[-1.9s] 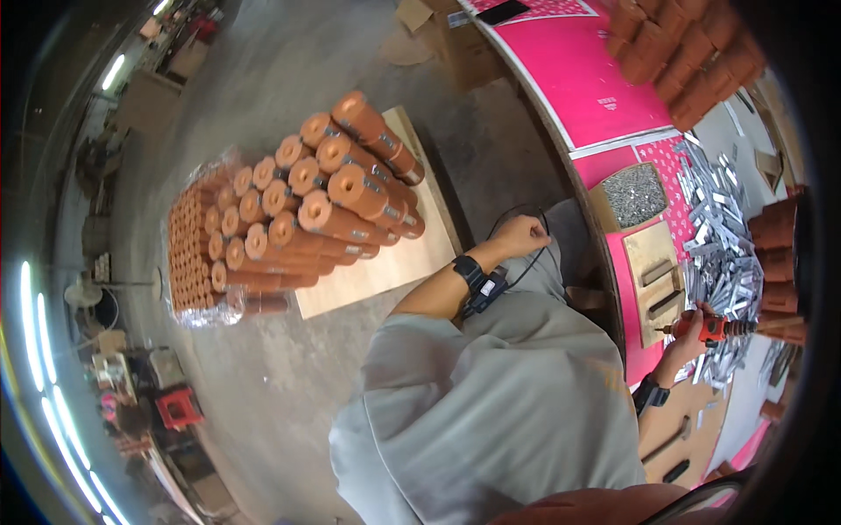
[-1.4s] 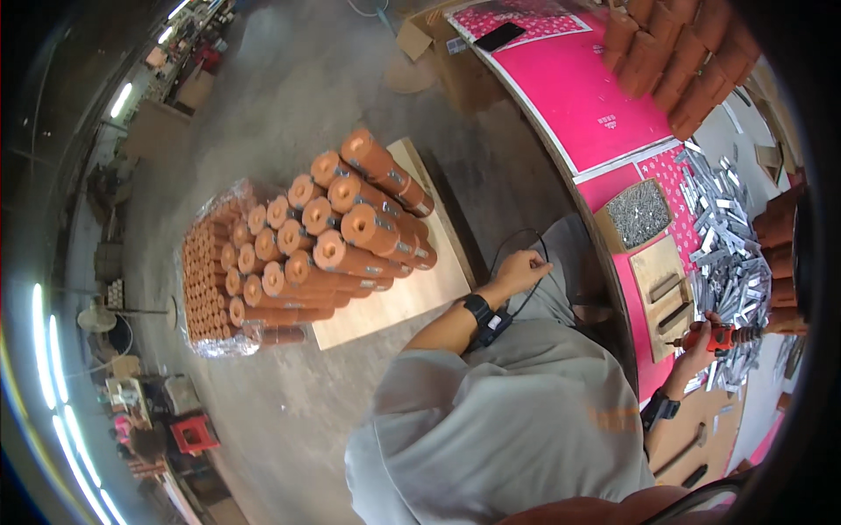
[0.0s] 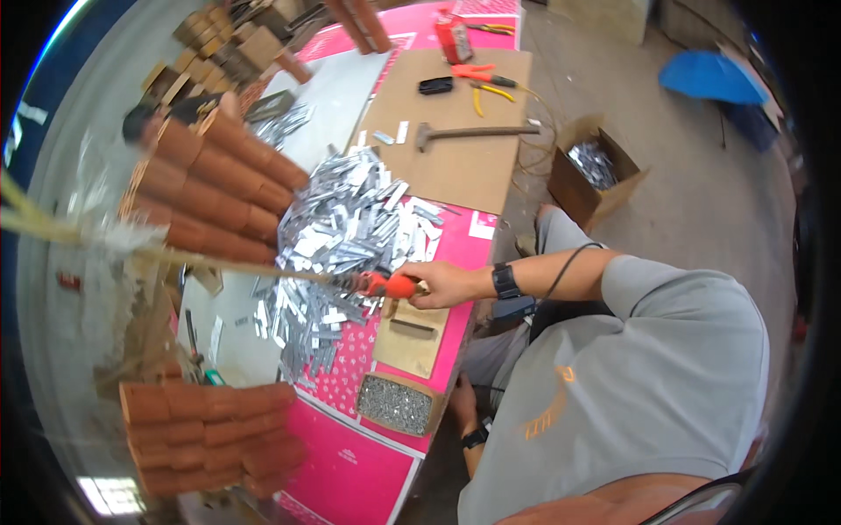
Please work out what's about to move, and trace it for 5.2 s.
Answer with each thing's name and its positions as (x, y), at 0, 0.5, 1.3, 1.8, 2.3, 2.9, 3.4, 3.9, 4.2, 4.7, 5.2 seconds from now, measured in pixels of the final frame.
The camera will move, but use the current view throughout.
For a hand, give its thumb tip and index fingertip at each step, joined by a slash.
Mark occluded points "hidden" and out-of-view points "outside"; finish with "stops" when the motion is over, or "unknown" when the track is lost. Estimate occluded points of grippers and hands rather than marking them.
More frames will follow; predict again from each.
red pneumatic screwdriver: (386, 285) (329, 325) (329, 325) (329, 325) (329, 325) (329, 325) (329, 325) (329, 325) (329, 325) (329, 325) hidden
left hand: (461, 370)/(452, 374) (470, 373)/(469, 391) (526, 279)/(507, 295) (531, 263)/(520, 240) (528, 268)/(519, 256) (591, 179)/(583, 176) (678, 196)/(671, 188) (721, 237)/(718, 228) (736, 275)/(735, 268) (743, 379)/(742, 371) (718, 436)/(718, 430)
right hand: (415, 302)/(396, 282) (479, 285)/(458, 275) (577, 210)/(569, 204) (590, 220)/(586, 218) (584, 188)/(580, 186) (679, 227)/(678, 228) (715, 298)/(712, 299) (702, 365)/(696, 366) (697, 381)/(689, 382) (682, 388)/(671, 387) (678, 402)/(662, 399)

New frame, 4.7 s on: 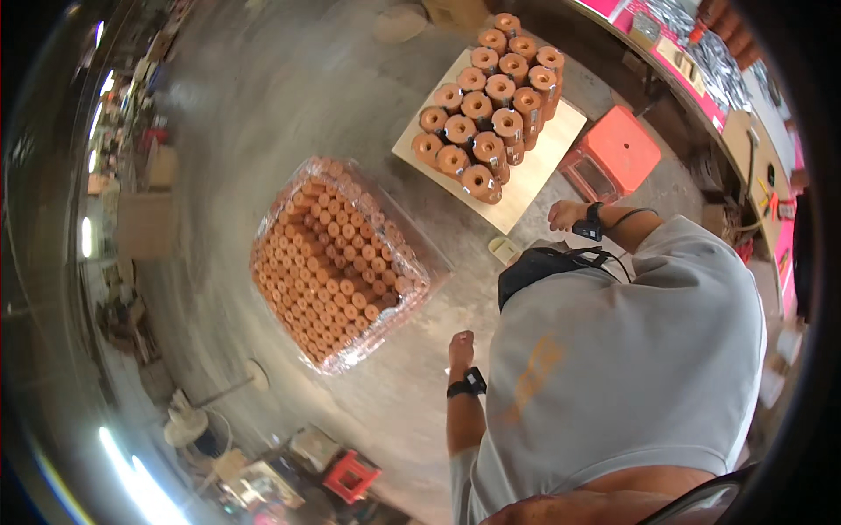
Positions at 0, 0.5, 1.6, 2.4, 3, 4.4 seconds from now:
left hand: (467, 334)/(470, 338) (412, 293)/(415, 297) (411, 182)/(418, 194) unknown
right hand: (551, 231)/(552, 225) (540, 223)/(543, 215) (506, 209)/(505, 222) (502, 217)/(496, 222) (501, 206)/(494, 206) (518, 205)/(507, 214)

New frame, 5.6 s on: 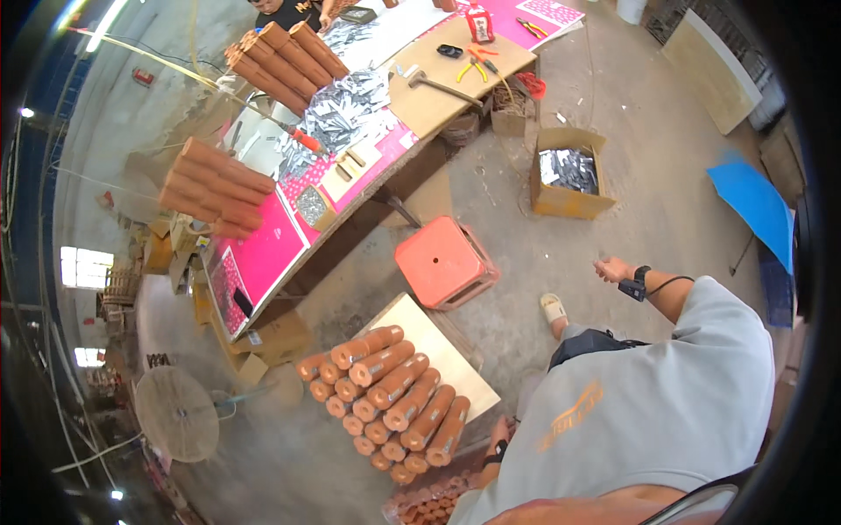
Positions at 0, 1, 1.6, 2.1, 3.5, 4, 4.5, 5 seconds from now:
red pneumatic screwdriver: (306, 140) (306, 140) (306, 140) (306, 140) (349, 110) (361, 115) stops
red plastic stool: (444, 261) (441, 261) (442, 211) hidden hidden hidden hidden hidden
brown grooved cylinder: hidden hidden hidden hidden (310, 189) (332, 161) (344, 164) (348, 164)
left hand: (505, 414)/(509, 416) (439, 274)/(420, 294) (429, 244)/(426, 258) (273, 237)/(260, 247) (306, 195)/(295, 197) (345, 169)/(324, 163) (363, 176)/(331, 162) (360, 182)/(338, 157)
right hand: (592, 263)/(597, 275) (541, 177)/(551, 175) (418, 141)/(409, 142) (381, 146)/(371, 140) (358, 132)/(355, 128) (372, 136)/(362, 133) stops

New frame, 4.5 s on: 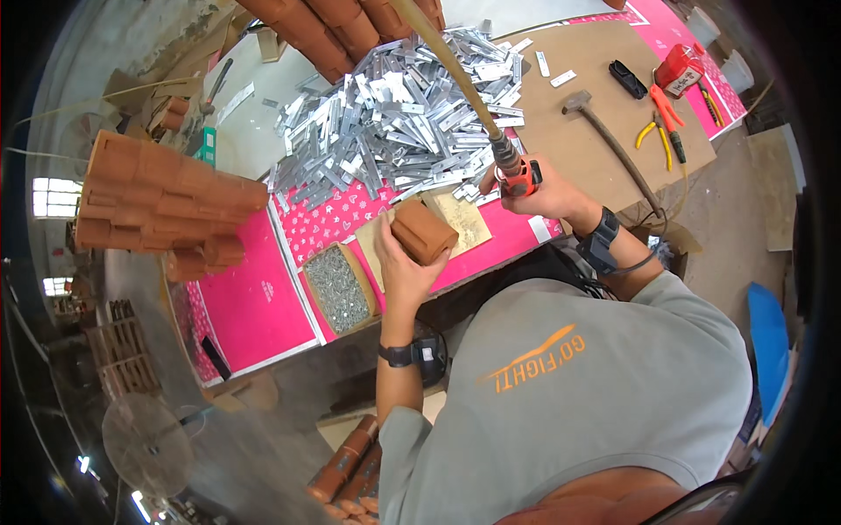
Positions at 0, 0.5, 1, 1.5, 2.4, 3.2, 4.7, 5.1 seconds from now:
red pneumatic screwdriver: (516, 175) (514, 171) (502, 200) (513, 195) (491, 201) (483, 199) (482, 191) (483, 182)
flat metal strip: hidden hidden hidden (354, 191) (397, 196) (419, 227) (420, 221) (419, 218)
left hand: (445, 252)/(393, 211) (436, 257)/(406, 201) (381, 196)/(357, 189) (364, 197)/(346, 191) (404, 196)/(388, 173) (409, 204)/(407, 201) (411, 205)/(408, 201) (399, 203)/(382, 198)
right hand: (506, 202)/(494, 188) (503, 199)/(482, 177) (498, 241)/(467, 231) (506, 227)/(484, 215) (478, 224)/(461, 214) (473, 225)/(460, 213) (473, 218)/(458, 206) (479, 195)/(466, 181)

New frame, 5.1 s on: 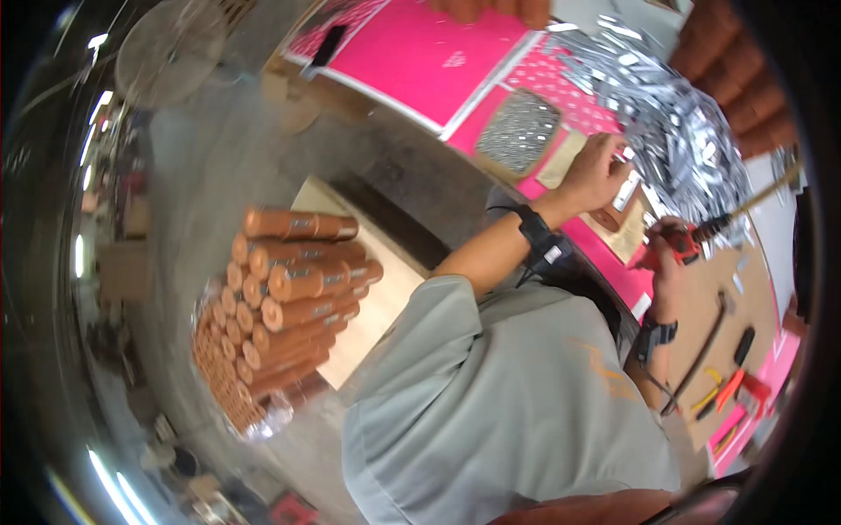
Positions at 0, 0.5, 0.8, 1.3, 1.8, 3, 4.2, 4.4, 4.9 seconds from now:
red pneumatic screwdriver: (683, 240) (684, 235) (684, 233) (684, 240) (667, 242) (724, 208) (690, 179) (689, 180) (686, 185)
small screw: hidden hidden hidden hidden hidden (613, 218) (612, 197) (612, 198) hidden
left hand: (623, 165)/(619, 147) (502, 128)/(501, 127) (510, 128)/(509, 129) (516, 130)/(511, 120) (496, 125)/(491, 116) (608, 220)/(610, 215) (608, 204)/(610, 194) (607, 203)/(609, 192) (606, 232)/(615, 179)
right hand: (658, 239)/(665, 222) (664, 231)/(668, 213) (664, 232)/(669, 211) (663, 237)/(669, 217) (642, 239)/(646, 222) (694, 193)/(699, 170) (658, 169)/(665, 149) (656, 171)/(663, 151) (653, 172)/(657, 158)

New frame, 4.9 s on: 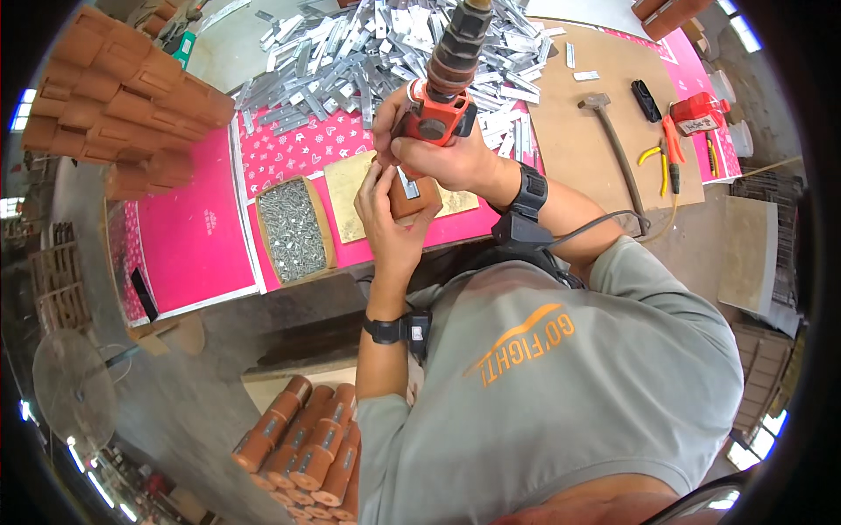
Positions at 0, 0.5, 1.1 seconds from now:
red pneumatic screwdriver: (438, 115) (403, 117) (461, 96)
brown grooved cylinder: (413, 192) (415, 196) (442, 184)
flat metal strip: (409, 185) (417, 190) (435, 171)
left hand: (435, 206)/(392, 167) (428, 206)/(386, 174) (389, 257)/(382, 248)
right hand: (397, 150)/(384, 136) (376, 160)/(365, 139) (444, 144)/(434, 120)

